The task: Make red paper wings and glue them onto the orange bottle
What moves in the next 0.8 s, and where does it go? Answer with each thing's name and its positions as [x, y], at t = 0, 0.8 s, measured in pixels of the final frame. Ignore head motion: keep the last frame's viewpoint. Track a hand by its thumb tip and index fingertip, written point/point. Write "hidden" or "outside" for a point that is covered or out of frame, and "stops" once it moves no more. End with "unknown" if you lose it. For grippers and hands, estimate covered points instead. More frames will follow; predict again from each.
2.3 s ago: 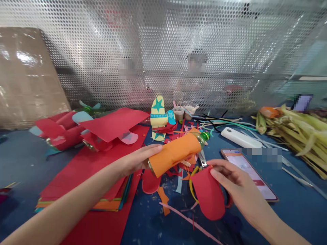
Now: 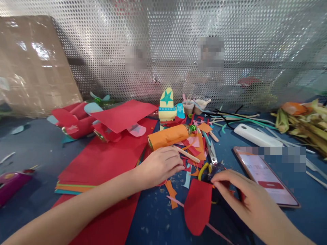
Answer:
dark blue glue gun: [225, 203] [229, 197]
left hand: [184, 166]/[181, 168] [195, 194]/[196, 190]
right hand: [217, 183]/[212, 184] [218, 181]/[230, 186]

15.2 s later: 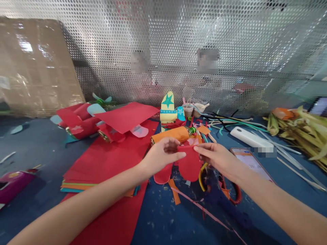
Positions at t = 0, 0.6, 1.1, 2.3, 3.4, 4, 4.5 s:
red paper wing: [190, 162] [187, 152] hidden hidden [190, 159] [188, 158] [187, 157]
left hand: [185, 153]/[179, 147] [169, 150]/[168, 131] [168, 146]/[166, 131] stops
right hand: [192, 148]/[191, 151] [186, 138]/[184, 139] unknown

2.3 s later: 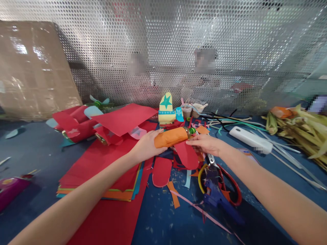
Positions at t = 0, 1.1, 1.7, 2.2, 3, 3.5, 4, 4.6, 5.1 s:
red paper wing: hidden [189, 160] [187, 160] [186, 158] [185, 154] stops

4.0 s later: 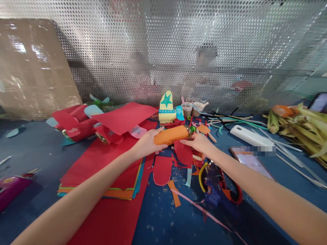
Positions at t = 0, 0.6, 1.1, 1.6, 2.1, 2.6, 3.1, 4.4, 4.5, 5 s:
orange paper-wrapped bottle: [173, 135] [173, 135] [170, 135] [170, 135] [170, 136] [171, 141] [176, 141] [172, 135] stops
red paper wing: [184, 152] [185, 152] [183, 154] [182, 153] [180, 153] [178, 161] [177, 162] [179, 154] stops
left hand: [167, 146]/[164, 128] [168, 145]/[165, 128] [168, 146]/[165, 129] [167, 146]/[164, 128] [166, 147]/[164, 129] [161, 148]/[164, 131] [172, 149]/[171, 132] [162, 144]/[161, 127] [162, 143]/[161, 126] [164, 171]/[169, 157]
right hand: [181, 140]/[183, 140] [185, 139]/[186, 135] [176, 144]/[174, 140] [175, 144]/[174, 140] [176, 138]/[178, 132] [186, 148]/[183, 134] [188, 148]/[184, 135] [193, 139]/[189, 129] [195, 137]/[191, 128] [201, 133]/[199, 131]

